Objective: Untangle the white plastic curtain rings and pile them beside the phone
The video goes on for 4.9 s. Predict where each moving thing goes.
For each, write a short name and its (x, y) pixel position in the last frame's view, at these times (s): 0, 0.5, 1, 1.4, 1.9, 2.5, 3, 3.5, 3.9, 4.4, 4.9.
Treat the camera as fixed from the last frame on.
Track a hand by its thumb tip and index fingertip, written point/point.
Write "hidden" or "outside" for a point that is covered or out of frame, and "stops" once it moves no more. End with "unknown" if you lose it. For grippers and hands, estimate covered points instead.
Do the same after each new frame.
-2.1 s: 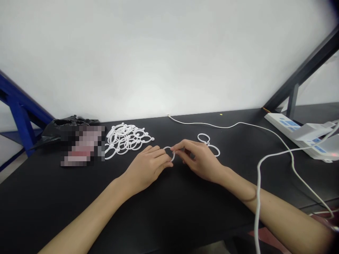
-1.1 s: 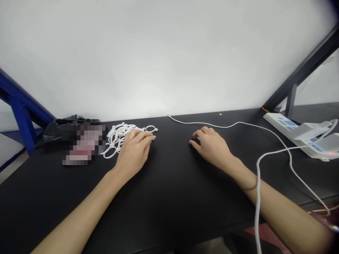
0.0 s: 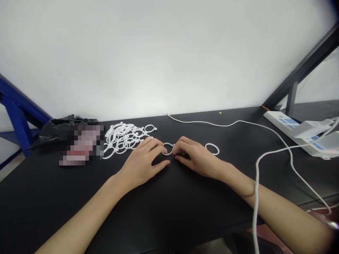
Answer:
white plastic curtain ring: (167, 149) (168, 150) (169, 149) (168, 151) (167, 153) (168, 156) (168, 154) (164, 146) (135, 125) hidden hidden
white plastic curtain ring: (212, 149) (212, 149) (212, 149) (212, 149) (212, 149) (212, 149) (212, 149) (212, 149) (211, 149) (213, 154) (207, 160)
left hand: (167, 160)/(166, 155) (166, 156)/(168, 158) (167, 157)/(170, 158) (168, 159)/(171, 159) (170, 161)/(169, 161) (172, 164)/(167, 167) (172, 159)/(165, 168) (166, 153)/(165, 155) (136, 131)/(140, 129) (144, 137)/(150, 134) (158, 148)/(162, 148)
right hand: (179, 157)/(174, 155) (179, 153)/(174, 147) (175, 150)/(173, 144) (176, 153)/(171, 150) (175, 155)/(173, 153) (176, 155)/(173, 153) (177, 152)/(175, 151) (177, 149)/(173, 144) (199, 134)/(203, 132) (207, 144)/(203, 144) (203, 148)/(194, 147)

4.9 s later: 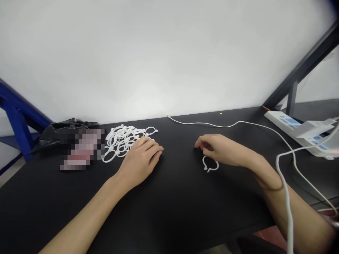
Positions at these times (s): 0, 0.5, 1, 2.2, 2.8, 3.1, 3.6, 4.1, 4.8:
white plastic curtain ring: (210, 162) (189, 163) (180, 161) (165, 158) (169, 157) (169, 159) (162, 150) (151, 135) hidden
left hand: (160, 151)/(164, 150) (165, 155)/(168, 154) (175, 168)/(174, 161) (162, 152)/(167, 147) (173, 164)/(171, 149) (172, 165)/(170, 153) (166, 156)/(162, 146) (153, 142)/(154, 134) (170, 167)/(173, 158)
right hand: (206, 150)/(196, 149) (188, 156)/(185, 159) (179, 156)/(180, 155) (177, 165)/(168, 161) (179, 157)/(175, 156) (180, 158)/(176, 159) (179, 155)/(173, 146) (179, 158)/(174, 153) (182, 154)/(180, 146)

